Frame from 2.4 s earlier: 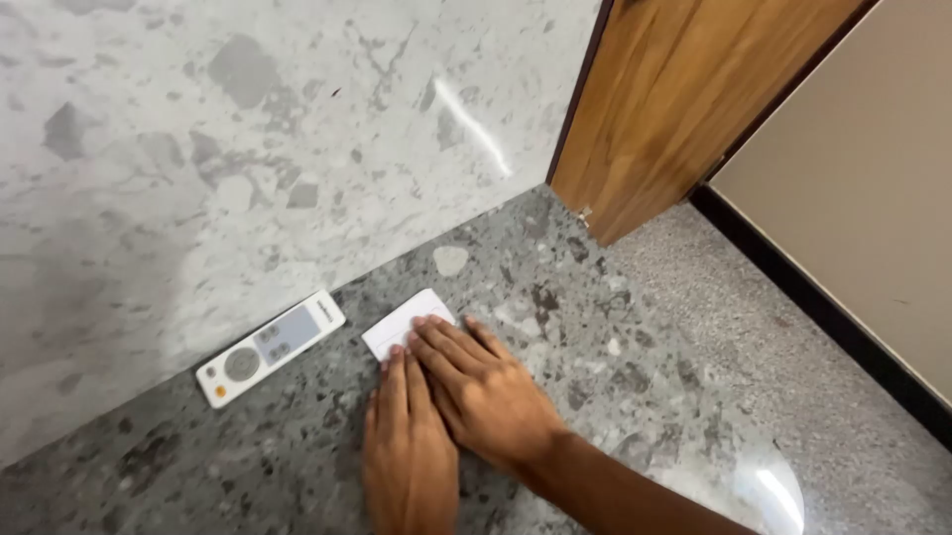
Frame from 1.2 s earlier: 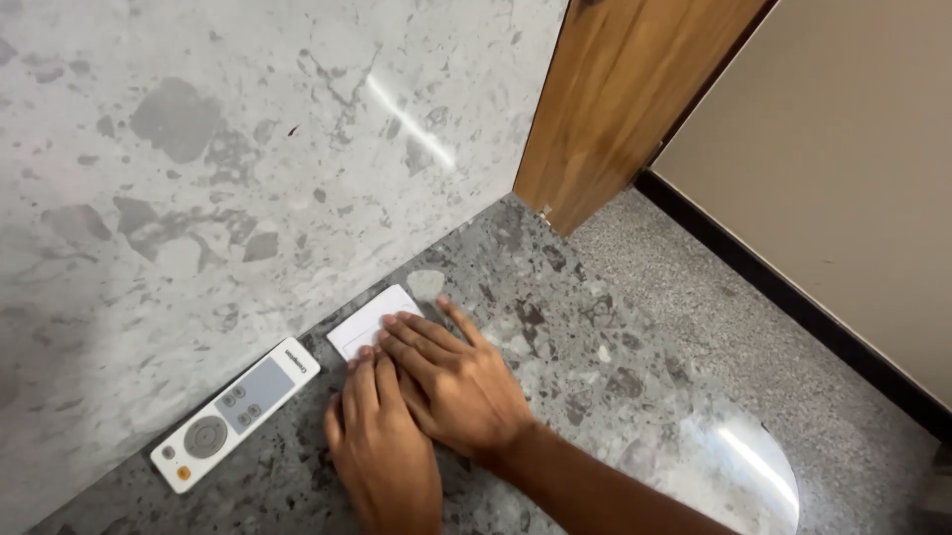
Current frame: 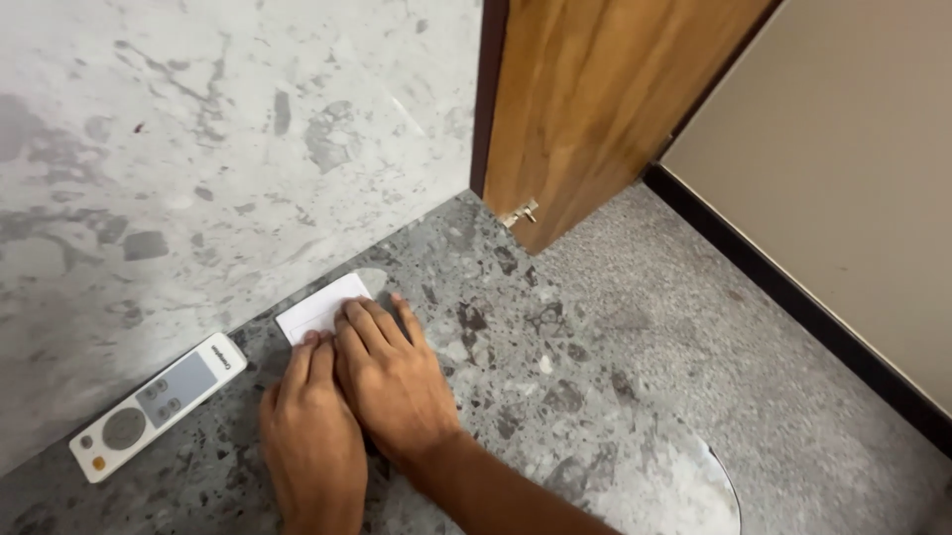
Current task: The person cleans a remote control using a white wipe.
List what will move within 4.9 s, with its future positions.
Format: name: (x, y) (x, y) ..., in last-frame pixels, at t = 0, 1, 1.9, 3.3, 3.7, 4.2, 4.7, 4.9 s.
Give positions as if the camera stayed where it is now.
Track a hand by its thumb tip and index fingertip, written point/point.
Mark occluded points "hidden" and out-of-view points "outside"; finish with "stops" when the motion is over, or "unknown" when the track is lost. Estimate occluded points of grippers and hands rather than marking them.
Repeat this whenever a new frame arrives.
folded white wipe: (326, 312) (319, 300) (332, 308) (333, 302) (339, 302) (337, 295) (339, 302) (343, 300)
left hand: (333, 374)/(326, 336) (349, 344)/(328, 321) (381, 371)/(340, 323) (363, 366)/(341, 324) (367, 367)/(345, 321) (375, 367)/(342, 313) (380, 371)/(343, 319) (381, 368)/(350, 322)
right hand: (344, 362)/(341, 318) (353, 348)/(337, 305) (370, 353)/(346, 319) (358, 334)/(352, 305) (364, 333)/(359, 302) (368, 355)/(356, 292) (372, 360)/(358, 301) (380, 344)/(362, 298)

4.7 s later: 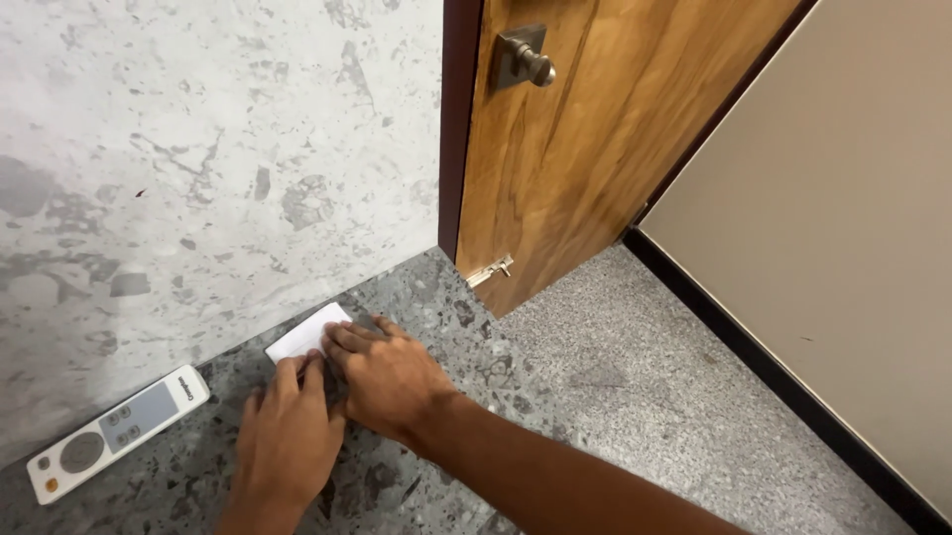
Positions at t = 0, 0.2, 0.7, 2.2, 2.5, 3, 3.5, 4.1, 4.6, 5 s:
right hand: (336, 393)/(329, 337) (345, 378)/(333, 334) (347, 379)/(333, 332) (348, 390)/(337, 350) (356, 396)/(344, 354) (339, 387)/(340, 353) (342, 386)/(339, 356) (353, 393)/(351, 361) (356, 392)/(348, 357) (357, 384)/(351, 355)

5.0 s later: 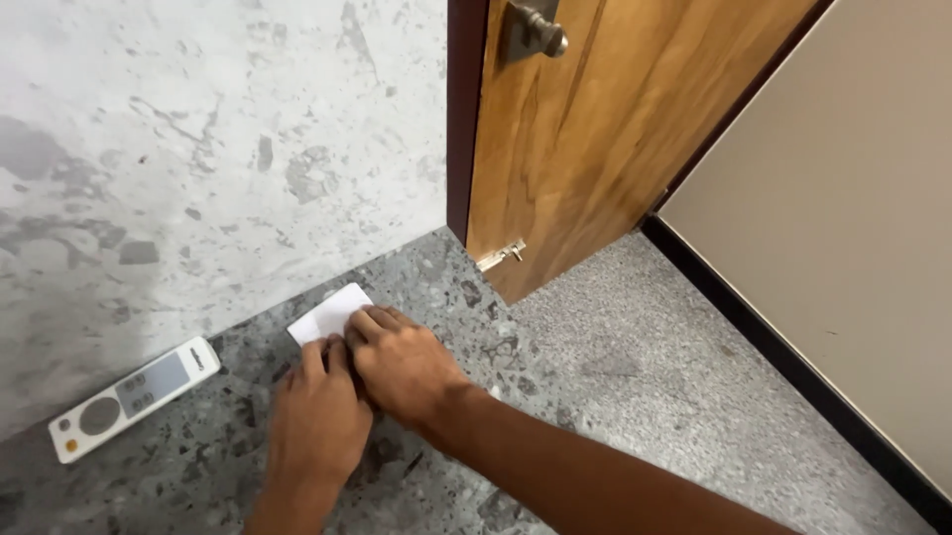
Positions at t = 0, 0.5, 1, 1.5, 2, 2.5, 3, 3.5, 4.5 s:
folded white wipe: (332, 318) (354, 335) (371, 334) (370, 318) (364, 304) (367, 302) (366, 305) (354, 311) (335, 299)
left hand: (359, 386)/(336, 339) (382, 402)/(362, 362) (409, 405)/(373, 350) (409, 384)/(371, 338) (404, 370)/(368, 326) (398, 373)/(368, 325) (392, 379)/(368, 325) (371, 375)/(355, 332) (351, 369)/(337, 323)
right hand: (367, 364)/(362, 335) (390, 385)/(382, 359) (413, 384)/(391, 339) (411, 374)/(390, 320) (405, 366)/(380, 308) (405, 362)/(383, 307) (402, 361)/(383, 308) (376, 356)/(370, 314) (356, 344)/(353, 309)

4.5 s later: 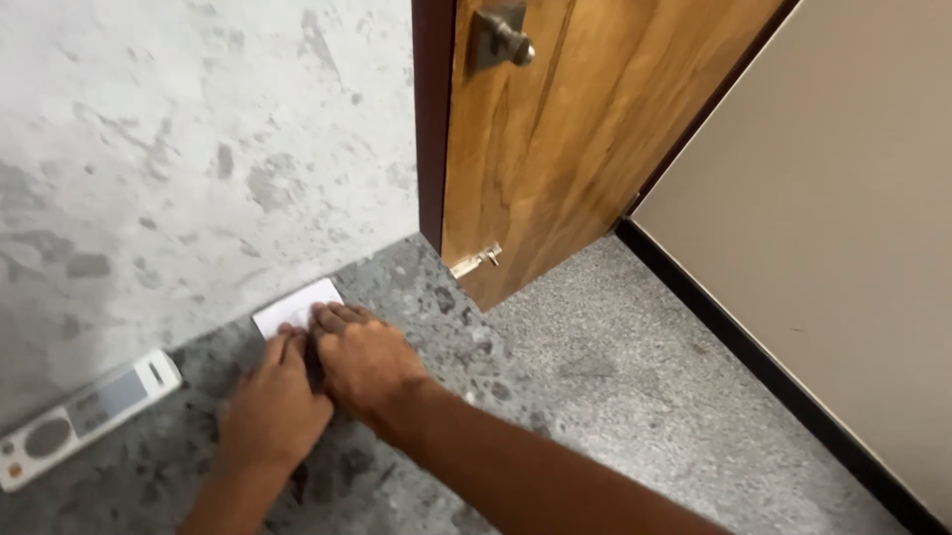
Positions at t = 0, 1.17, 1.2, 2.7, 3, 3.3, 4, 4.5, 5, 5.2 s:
folded white wipe: (300, 312) (304, 317) (304, 319) (305, 343) (314, 330) (330, 331) (368, 340) (372, 333) (383, 333) (395, 344)
left hand: (320, 384)/(304, 337) (348, 382)/(311, 332) (349, 382)/(311, 333) (352, 402)/(307, 368) (357, 385)/(314, 349) (382, 390)/(333, 350) (412, 399)/(366, 356) (416, 394)/(369, 352) (420, 401)/(381, 355) (438, 412)/(395, 358)
right hand: (323, 358)/(319, 322) (338, 356)/(322, 310) (339, 358)/(322, 310) (353, 398)/(325, 350) (356, 369)/(333, 334) (375, 369)/(352, 335) (410, 380)/(386, 339) (418, 394)/(390, 338) (425, 386)/(402, 337) (442, 391)/(415, 344)

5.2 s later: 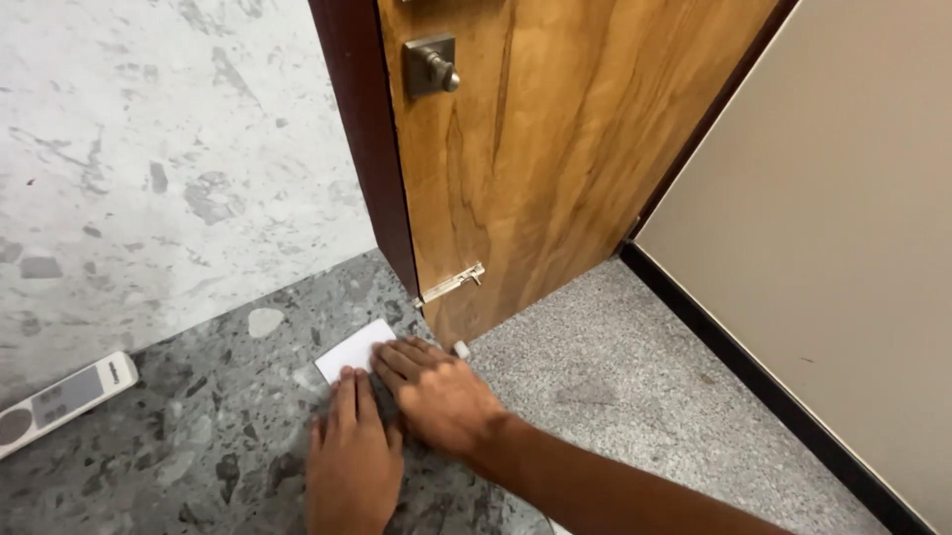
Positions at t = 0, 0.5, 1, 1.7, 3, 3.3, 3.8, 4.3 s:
folded white wipe: (357, 352) (371, 343) (376, 336) (381, 332) (400, 346) (407, 348) (409, 332) (406, 333)
left hand: (398, 422)/(359, 367) (406, 404)/(373, 360) (402, 393)/(374, 356) (407, 393)/(377, 354) (410, 412)/(392, 361) (418, 410)/(399, 368) (406, 398)/(402, 350) (413, 396)/(400, 350)
right hand: (398, 402)/(374, 353) (412, 393)/(389, 347) (421, 384)/(394, 338) (412, 383)/(399, 338) (420, 406)/(418, 353) (431, 406)/(425, 357) (425, 390)/(424, 345) (424, 387)/(423, 342)

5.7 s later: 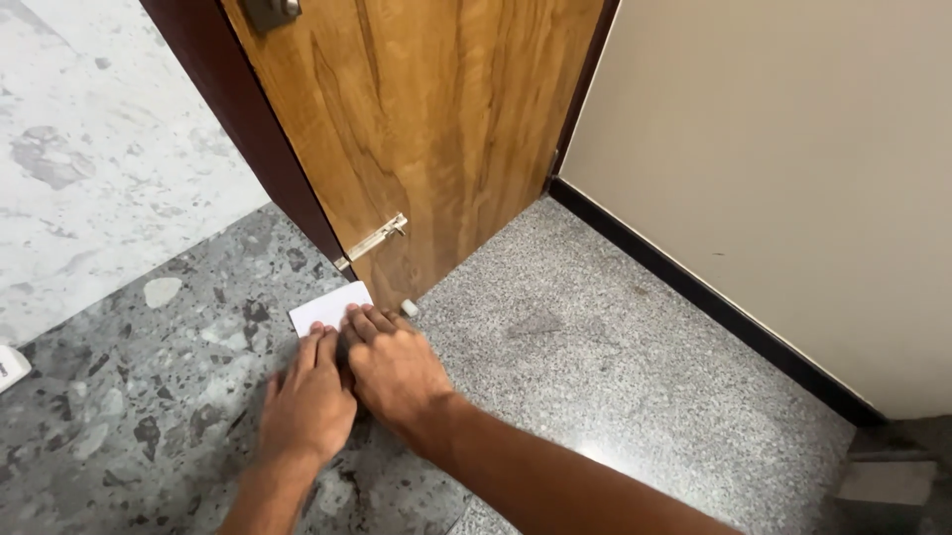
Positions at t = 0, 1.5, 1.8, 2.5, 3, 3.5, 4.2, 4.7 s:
folded white wipe: (332, 311) (334, 344) (334, 353) (309, 361) (279, 339) (278, 318) (252, 301) (228, 274)
left hand: (344, 369)/(329, 328) (353, 417)/(334, 360) (357, 425)/(333, 375) (342, 428)/(309, 378) (308, 397)/(284, 362) (293, 380)/(281, 345) (276, 367)/(252, 322) (246, 332)/(232, 291)
right hand: (352, 361)/(350, 319) (358, 392)/(352, 347) (369, 412)/(354, 362) (344, 416)/(329, 368) (304, 381)/(302, 348) (300, 365)/(292, 330) (274, 347)/(276, 319) (247, 319)/(244, 289)

